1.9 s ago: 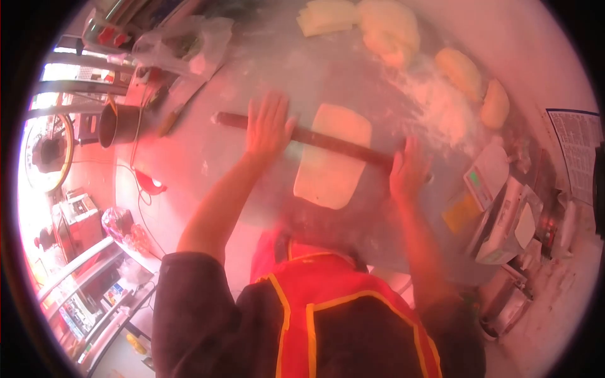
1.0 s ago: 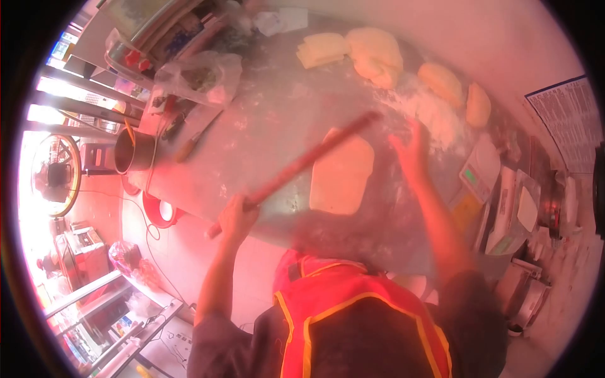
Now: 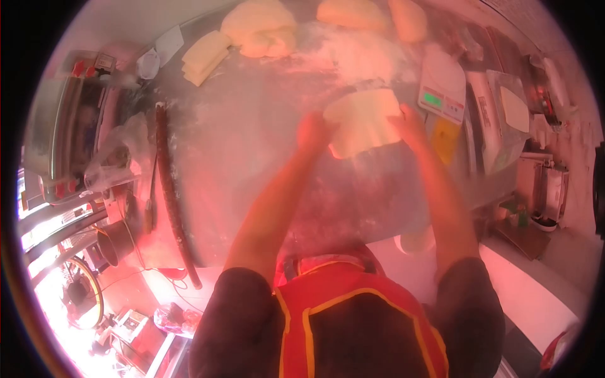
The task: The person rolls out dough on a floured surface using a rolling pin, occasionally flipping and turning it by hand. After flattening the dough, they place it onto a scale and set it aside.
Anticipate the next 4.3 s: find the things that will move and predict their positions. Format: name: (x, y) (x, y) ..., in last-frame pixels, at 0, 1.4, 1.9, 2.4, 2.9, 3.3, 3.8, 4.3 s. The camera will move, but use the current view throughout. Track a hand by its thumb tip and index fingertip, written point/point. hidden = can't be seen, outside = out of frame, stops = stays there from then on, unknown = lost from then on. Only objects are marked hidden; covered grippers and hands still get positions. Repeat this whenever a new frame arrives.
long dark wooden rolling pin: (168, 194) (262, 221) (247, 180) (280, 231) (239, 253) (216, 257) (226, 261) (203, 252)
flat rectangular dough sheet: (363, 123) (279, 166) stops
left hand: (338, 125)/(327, 120) (237, 229)/(233, 218) (223, 172)/(203, 155) (264, 254)/(256, 253) (268, 283)/(265, 288) (259, 285)/(258, 287) (264, 286)/(261, 290) (230, 282)/(228, 288)
right hand: (388, 118)/(395, 116) (366, 188)/(359, 168) (339, 141)/(339, 116) (340, 161)/(324, 148) (208, 204)/(188, 195) (198, 197)/(179, 189) (207, 196)/(185, 189) (160, 207)/(141, 206)

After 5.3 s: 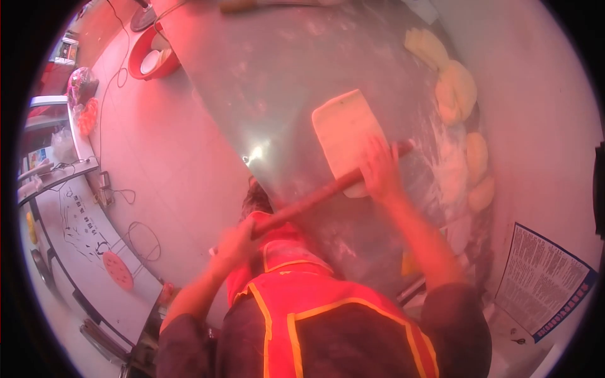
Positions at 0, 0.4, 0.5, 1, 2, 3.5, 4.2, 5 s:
long dark wooden rolling pin: (314, 198) (300, 170) (291, 138) (316, 184) (343, 210) (292, 37) stops
flat rectangular dough sheet: (352, 142) (352, 142) (352, 142) (352, 142) (352, 142) (465, 297) stops
flat rectangular dough sheet: (427, 47) (427, 47) (427, 47) (427, 47) (427, 47) (427, 47) (427, 47) (448, 49)
left hand: (262, 236)/(254, 227) (250, 216)/(238, 208) (238, 198)/(227, 192) (267, 232)/(256, 221) (292, 221)/(291, 210) (480, 290)/(481, 284) (401, 76)/(397, 66) (446, 69)/(448, 61)
right hand: (362, 164)/(367, 138) (345, 115)/(348, 90) (318, 72)/(323, 45) (344, 123)/(348, 97) (405, 212)/(418, 204) (476, 324)/(478, 323) (388, 157)/(407, 148) (425, 184)/(441, 178)

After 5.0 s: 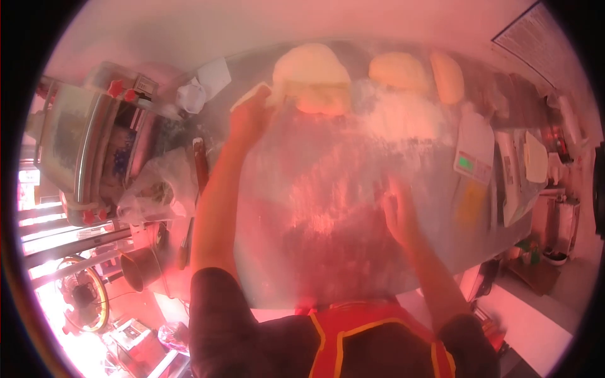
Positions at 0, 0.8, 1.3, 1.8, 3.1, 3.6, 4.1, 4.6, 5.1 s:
long dark wooden rolling pin: (202, 180) (202, 180) (202, 180) (202, 180) (233, 249) (337, 248) (329, 202) (326, 221) (326, 250)
flat rectangular dough sheet: (251, 96) (308, 185) (336, 229) hidden (329, 218) (338, 206) (338, 206) (338, 206) (333, 208)
left hand: (274, 109)/(265, 101) (350, 240)/(344, 219) (324, 238)/(319, 220) (338, 220)/(332, 201) (250, 294)/(240, 294) (286, 253)/(272, 242) (273, 188)/(250, 171) (278, 223)/(256, 209) (288, 268)/(286, 263)
right hand: (387, 198)/(391, 176) (342, 247)/(344, 222) (353, 229)/(353, 214) (334, 227)/(336, 204) (338, 244)/(333, 220) (399, 231)/(401, 213) (381, 162)/(383, 139) (382, 185)/(381, 163) (333, 206)/(326, 191)

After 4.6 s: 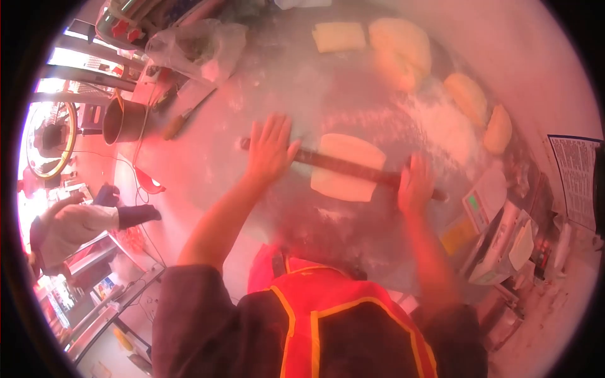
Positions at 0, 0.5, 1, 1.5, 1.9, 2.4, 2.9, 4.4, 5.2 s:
long dark wooden rolling pin: (342, 167) (335, 187) (330, 215) (335, 173) (343, 152) (325, 208) (340, 155) (345, 140) (254, 123)
flat rectangular dough sheet: (347, 167) (347, 164) (329, 174) (342, 181) (342, 181) (342, 181) (342, 181) (342, 181) (336, 184)
left hand: (298, 141)/(287, 116) (280, 189)/(282, 183) (278, 229)/(278, 219) (291, 150)/(283, 126) (304, 115)/(298, 89) (276, 199)/(266, 172) (306, 103)/(299, 77) (309, 89)/(303, 65) (223, 191)/(215, 183)
right hand: (405, 170)/(416, 151) (357, 158)/(357, 142) (339, 170)/(346, 168) (401, 180)/(415, 164) (408, 150)/(424, 134) (381, 237)/(396, 220) (412, 144)/(426, 129) (419, 135)/(432, 122) (353, 149)/(366, 129)

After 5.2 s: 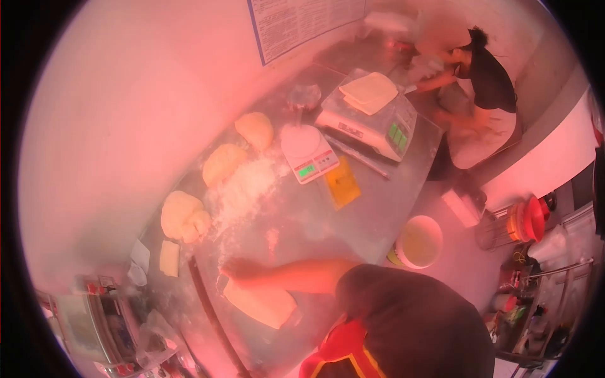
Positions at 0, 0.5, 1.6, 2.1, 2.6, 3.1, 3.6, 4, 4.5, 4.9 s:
long dark wooden rolling pin: (216, 326) (216, 326) (216, 326) (216, 326) (216, 326) (216, 326) (216, 326) (224, 331) (267, 322) (279, 297)
flat rectangular dough sheet: (260, 301) (263, 307) (306, 288) (270, 293) (272, 291) (273, 291) (275, 289) (275, 287) stops
left hand: (250, 370)/(244, 372) (242, 363)/(225, 365) (289, 314)/(277, 312) (259, 315)/(244, 314) (270, 305)/(245, 306) (268, 305)/(244, 307) (238, 314)/(226, 312) (229, 350)/(224, 351) (262, 344)/(253, 341) (247, 334)/(228, 332)
right hand: (237, 283)/(223, 270) (237, 299)/(240, 299) (313, 273)/(308, 266) (280, 276)/(281, 264) (272, 305)/(255, 296) (272, 311)/(254, 295) (269, 299)/(256, 289) (272, 301)/(253, 289) (283, 283)/(262, 276) (300, 257)/(287, 244)

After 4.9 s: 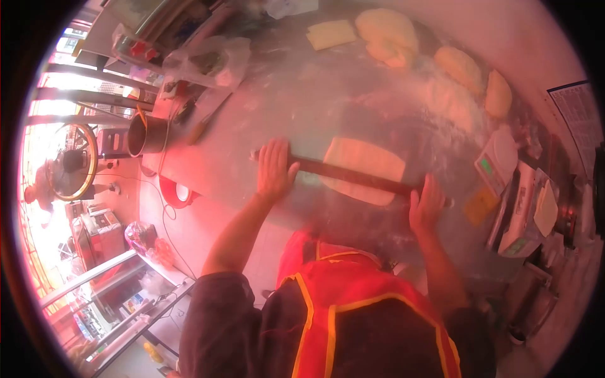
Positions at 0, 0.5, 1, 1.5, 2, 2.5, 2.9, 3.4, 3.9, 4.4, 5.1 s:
long dark wooden rolling pin: (352, 176) (353, 155) (354, 192) (317, 213) (286, 195) (316, 212) (359, 229) (326, 214) (310, 205) (347, 216) (267, 133)
left hand: (296, 162)/(288, 139) (304, 127)/(297, 102) (297, 214)/(294, 207) (297, 270)/(286, 271) (263, 251)/(255, 252) (296, 267)/(286, 267) (338, 278)/(326, 277) (306, 267)/(296, 266) (289, 253)/(286, 249) (333, 269)/(320, 257) (254, 182)/(248, 179)
right hand: (416, 192)/(427, 175) (414, 173)/(429, 155) (420, 189)/(420, 174) (319, 156)/(305, 135) (275, 126)/(265, 106) (339, 155)/(328, 137) (393, 185)/(387, 164) (351, 162)/(341, 140) (321, 140)/(309, 122) (367, 164)/(358, 145) (414, 186)/(423, 171)

